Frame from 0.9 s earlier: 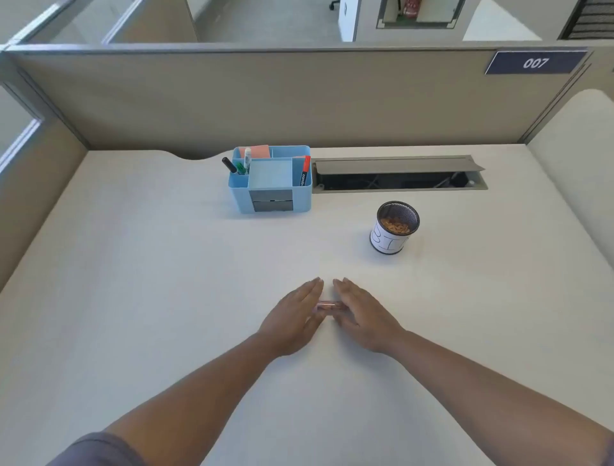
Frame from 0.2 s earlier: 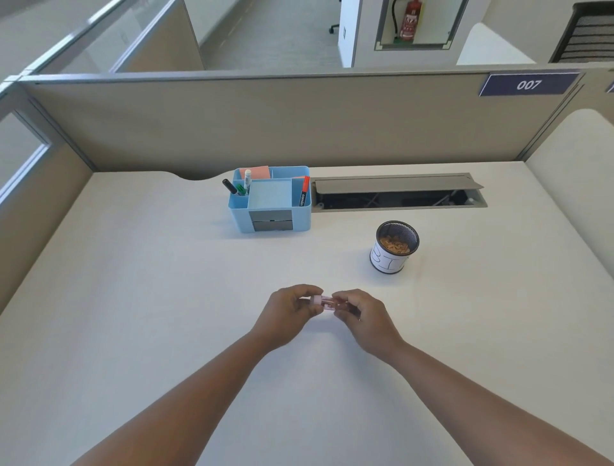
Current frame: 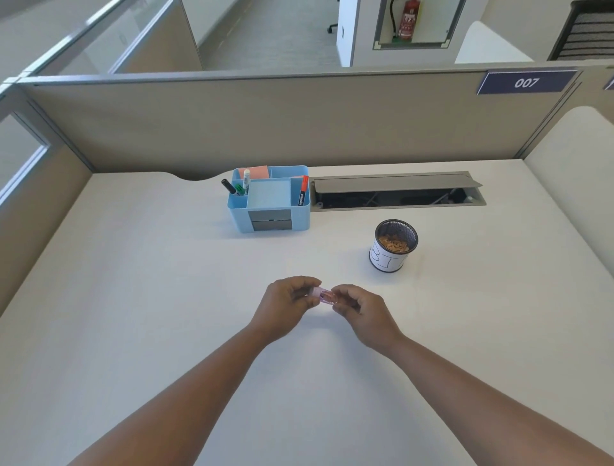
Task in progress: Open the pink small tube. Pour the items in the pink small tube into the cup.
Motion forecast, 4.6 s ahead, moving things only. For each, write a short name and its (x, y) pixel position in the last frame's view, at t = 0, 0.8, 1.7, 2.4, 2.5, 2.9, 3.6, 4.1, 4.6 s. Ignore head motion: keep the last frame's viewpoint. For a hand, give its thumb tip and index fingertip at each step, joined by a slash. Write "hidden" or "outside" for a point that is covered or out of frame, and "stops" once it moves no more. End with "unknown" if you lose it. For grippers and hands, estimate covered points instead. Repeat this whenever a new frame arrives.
small translucent pink tube: (328, 297) (327, 295) (348, 267) (410, 237) (408, 235) (404, 232) (401, 226) stops
small pink tube cap: (317, 291) (316, 289) (314, 269) (316, 279) stops
left hand: (315, 302)/(318, 287) (312, 295)/(316, 281) (315, 272)/(315, 266) (320, 279)/(317, 276) stops
right hand: (337, 306)/(331, 295) (335, 303)/(330, 294) (353, 277)/(352, 274) (410, 240)/(414, 232) (410, 238)/(413, 231) (408, 232)/(408, 224) (406, 222)/(414, 206) (403, 224)/(406, 211) (406, 225)/(407, 216)

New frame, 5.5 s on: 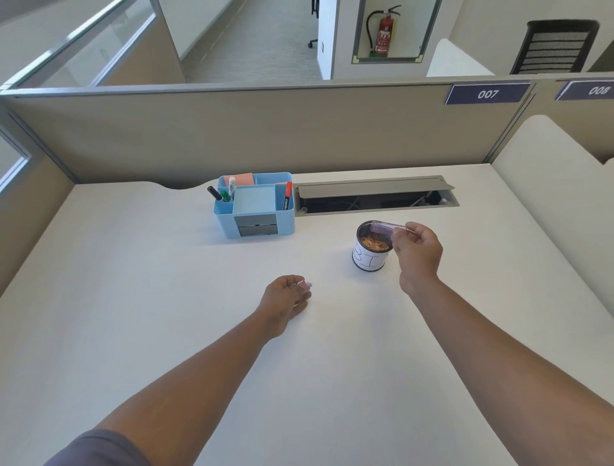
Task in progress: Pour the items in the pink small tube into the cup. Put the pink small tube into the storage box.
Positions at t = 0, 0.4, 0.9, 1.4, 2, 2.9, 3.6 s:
small translucent pink tube: (386, 229) (345, 258) (316, 278) (313, 277) (299, 272) (255, 201) (256, 201)
small pink tube cap: (305, 284) (302, 270) (296, 278) (296, 276) (286, 267) (243, 201) (242, 200)
left hand: (309, 286)/(305, 283) (302, 272)/(302, 265) (293, 285)/(295, 272) (297, 280)/(297, 271) (286, 273)/(286, 258) (275, 261)/(273, 253) (276, 262)/(273, 252)
right hand: (398, 231)/(406, 226) (355, 262)/(360, 253) (326, 283)/(329, 272) (324, 280)/(328, 273) (311, 281)/(312, 275) (267, 204)/(265, 200) (269, 205)/(268, 192)

